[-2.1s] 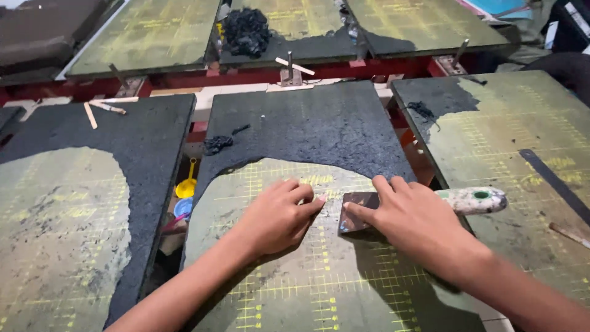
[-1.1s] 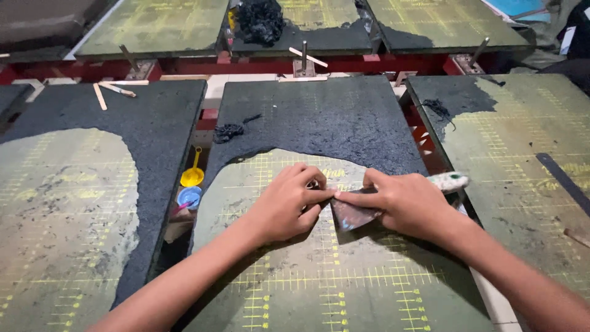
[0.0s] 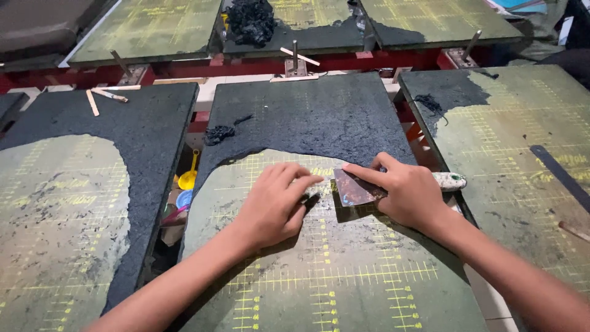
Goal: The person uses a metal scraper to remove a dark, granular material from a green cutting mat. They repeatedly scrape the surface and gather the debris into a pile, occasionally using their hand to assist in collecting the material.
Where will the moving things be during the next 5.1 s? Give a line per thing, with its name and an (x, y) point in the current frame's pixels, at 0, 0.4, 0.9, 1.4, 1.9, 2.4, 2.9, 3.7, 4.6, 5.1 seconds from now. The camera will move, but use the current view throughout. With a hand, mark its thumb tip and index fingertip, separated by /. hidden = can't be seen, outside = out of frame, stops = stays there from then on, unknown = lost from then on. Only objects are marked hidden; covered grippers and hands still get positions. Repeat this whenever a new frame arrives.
strip of dark rubbery coating: (230, 160) (230, 160) (230, 160) (230, 160) (230, 160) (230, 160) (230, 160) (230, 160) (230, 160) (250, 147)
left hand: (300, 203)/(313, 195) (311, 213)/(311, 216) (313, 223)/(322, 188) (336, 232)/(317, 214) (314, 209)/(310, 202) (315, 199)/(303, 193) (223, 126)/(215, 125) (236, 144)/(241, 128) (255, 121)/(256, 109) (254, 142)/(248, 138)
right hand: (376, 186)/(347, 172) (373, 186)/(348, 170) (391, 187)/(347, 168) (389, 190)/(347, 168) (386, 192)/(349, 171) stops

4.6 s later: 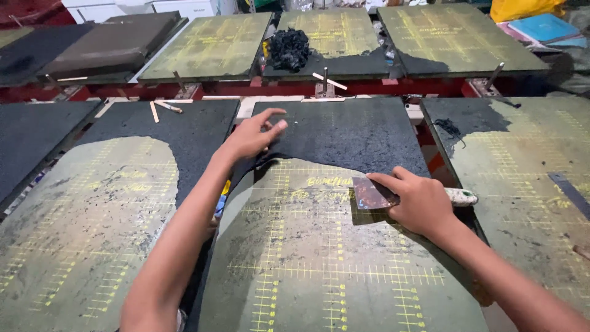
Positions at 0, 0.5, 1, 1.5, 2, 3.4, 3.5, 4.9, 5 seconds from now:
strip of dark rubbery coating: (264, 161) (280, 154) (269, 156) (266, 156) (268, 157) (259, 163) (258, 163) (247, 169) (247, 169)
left hand: (286, 131)/(288, 121) (284, 149)/(279, 146) (269, 153)/(263, 155) (267, 143)/(266, 152) (269, 158)/(266, 155) (254, 164)/(246, 165) (250, 165)/(248, 163) (230, 139)/(237, 144) (246, 158)/(236, 163)

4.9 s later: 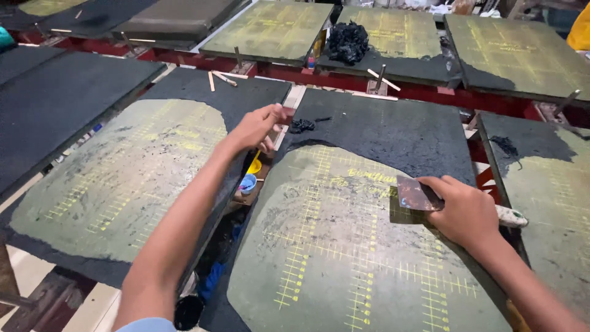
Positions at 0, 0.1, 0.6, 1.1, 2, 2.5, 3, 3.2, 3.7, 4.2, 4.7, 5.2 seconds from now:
strip of dark rubbery coating: (294, 146) (294, 146) (295, 146) (288, 146) (289, 149) (281, 149) stops
left hand: (285, 112)/(288, 120) (296, 134)/(284, 138) (291, 147)/(280, 154) (285, 135)/(278, 140) (287, 152)/(276, 159) (280, 136)/(268, 147) (283, 160)/(269, 162) (283, 159)/(272, 160) (280, 152)/(266, 164) (281, 163)/(266, 169) (270, 163)/(267, 162) (280, 156)/(262, 170)

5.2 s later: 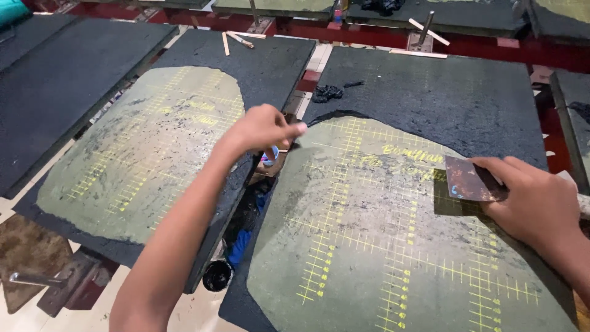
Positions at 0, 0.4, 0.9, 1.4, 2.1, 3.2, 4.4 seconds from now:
strip of dark rubbery coating: (308, 124) (304, 130) (303, 127) (298, 121) (300, 125) (318, 121) (323, 117)
left hand: (306, 129)/(285, 145) (299, 138)/(285, 143) (297, 133)/(289, 141) (296, 106)/(296, 113) (297, 99)/(298, 110) (320, 70)/(313, 43) (330, 122)/(319, 114)

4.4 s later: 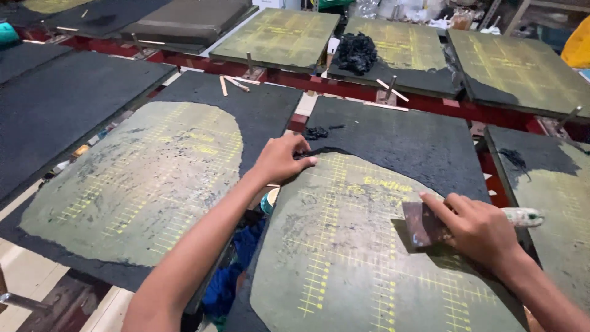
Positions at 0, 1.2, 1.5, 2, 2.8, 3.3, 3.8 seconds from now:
metal scraper with white handle: (466, 221) (347, 165) (359, 161) (347, 164) (378, 155) (381, 159) (360, 163)
strip of dark rubbery coating: (309, 154) (309, 152) (309, 152) (307, 150) (330, 147) stops
left hand: (317, 158)/(306, 151) (305, 145)/(299, 152) (306, 145)/(300, 151) (306, 143)/(299, 148) (327, 153)/(323, 146) (326, 143)/(324, 145) (326, 139)/(319, 145)
right hand: (437, 218)/(428, 192) (305, 180)/(313, 164) (313, 169)/(322, 159) (304, 175)/(311, 162) (342, 142)/(345, 151) (336, 158)/(344, 150) (318, 174)/(328, 156)

